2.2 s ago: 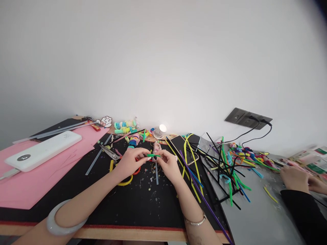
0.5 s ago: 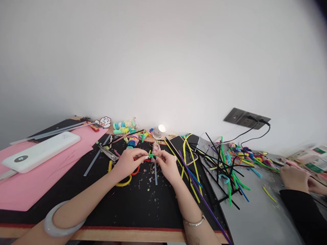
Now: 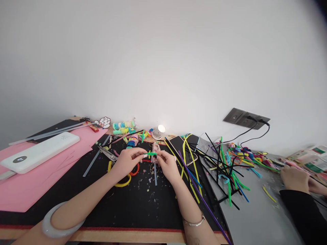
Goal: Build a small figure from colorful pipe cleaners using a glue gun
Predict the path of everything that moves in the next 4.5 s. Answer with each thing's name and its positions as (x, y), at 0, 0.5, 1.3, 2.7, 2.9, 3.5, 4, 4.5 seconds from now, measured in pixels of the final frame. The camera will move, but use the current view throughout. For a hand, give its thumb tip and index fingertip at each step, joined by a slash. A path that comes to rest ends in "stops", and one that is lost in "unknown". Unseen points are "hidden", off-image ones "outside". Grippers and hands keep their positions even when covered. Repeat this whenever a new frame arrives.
left hand: (146, 155)/(147, 155) (146, 154)/(147, 155) (149, 155)/(143, 164) stops
right hand: (157, 157)/(153, 156) (156, 156)/(154, 156) (155, 154)/(156, 162) (153, 155)/(155, 165) (152, 156)/(154, 164) stops

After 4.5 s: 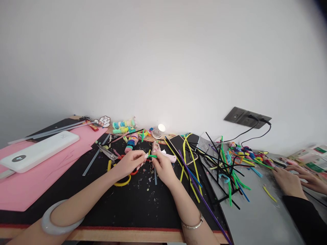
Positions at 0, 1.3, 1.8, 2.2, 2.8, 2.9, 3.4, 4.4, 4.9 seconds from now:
left hand: (149, 155)/(142, 164) (146, 156)/(147, 159) (148, 156)/(148, 157) (148, 154)/(144, 162) (148, 155)/(140, 162) (148, 153)/(142, 162) (150, 151)/(144, 165) (146, 154)/(136, 162) (145, 149)/(142, 162)

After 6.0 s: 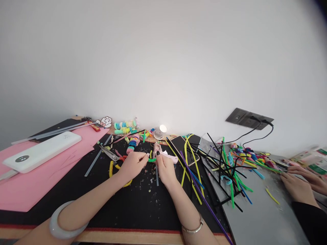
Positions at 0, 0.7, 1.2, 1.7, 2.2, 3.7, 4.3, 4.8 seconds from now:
short green pipe cleaner piece: (152, 161) (151, 162) (153, 159) (151, 156) (149, 155) (147, 153) (142, 147) (146, 151)
long yellow pipe cleaner: (186, 152) (186, 152) (186, 152) (186, 152) (186, 152) (184, 152) (176, 151) (186, 163)
left hand: (148, 155)/(141, 166) (147, 157)/(139, 163) (149, 157)/(141, 164) (148, 157)/(142, 165) (149, 152)/(144, 162) (148, 149)/(150, 147) (145, 145)/(147, 147) (148, 148)/(152, 149)
right hand: (158, 155)/(158, 166) (156, 159)/(159, 168) (157, 157)/(157, 166) (153, 159)/(152, 165) (158, 155)/(156, 164) (188, 145)/(184, 146) (162, 154)/(158, 156) (161, 152)/(160, 152)

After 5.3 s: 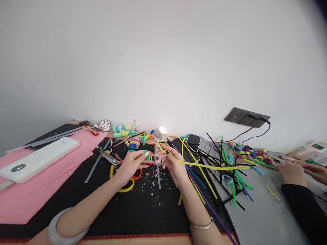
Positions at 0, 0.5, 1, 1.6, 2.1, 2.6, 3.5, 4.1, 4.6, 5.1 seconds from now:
short green pipe cleaner piece: (149, 156) (149, 160) (150, 160) (150, 162) (151, 160) (149, 159) (146, 172) (147, 171) (145, 191) (135, 185)
long yellow pipe cleaner: (204, 166) (202, 179) (208, 177) (205, 172) (203, 175) (205, 178) (193, 164) (177, 152) (173, 141) (142, 173)
left hand: (151, 153)/(153, 155) (153, 157)/(153, 154) (153, 158)/(152, 156) (152, 157)/(153, 157) (152, 157)/(155, 154) (151, 156)/(149, 155) (152, 167)/(147, 167) (154, 168)/(150, 161) (152, 190)/(152, 179) (142, 181)/(142, 176)
right hand: (165, 153)/(163, 150) (159, 159)/(160, 158) (158, 157)/(161, 159) (159, 157)/(160, 158) (159, 156)/(160, 158) (159, 156)/(160, 160) (156, 163)/(159, 164) (160, 160)/(160, 162) (165, 153)/(166, 162) (157, 160)/(155, 168)

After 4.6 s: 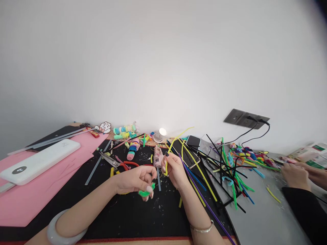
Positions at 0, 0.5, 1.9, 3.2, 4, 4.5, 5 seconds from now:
pink glue gun: (159, 157) (159, 157) (170, 150) (173, 150) (178, 149) (173, 151) (166, 155)
short green pipe cleaner piece: (146, 193) (136, 186) (147, 155) (148, 160) (149, 164) (145, 152) (144, 152)
long yellow pipe cleaner: (173, 142) (142, 175) stops
left hand: (153, 191)/(152, 180) (143, 183)/(143, 178) (146, 154)/(144, 151) (148, 158)/(152, 149) (149, 161)/(144, 143) (143, 153)/(143, 150) (142, 154)/(143, 150)
right hand: (165, 155)/(166, 163) (157, 161)/(155, 170) (166, 154)/(168, 161) (170, 153)/(166, 156) (174, 150)/(168, 153) (168, 155)/(165, 158) (162, 160)/(160, 153)

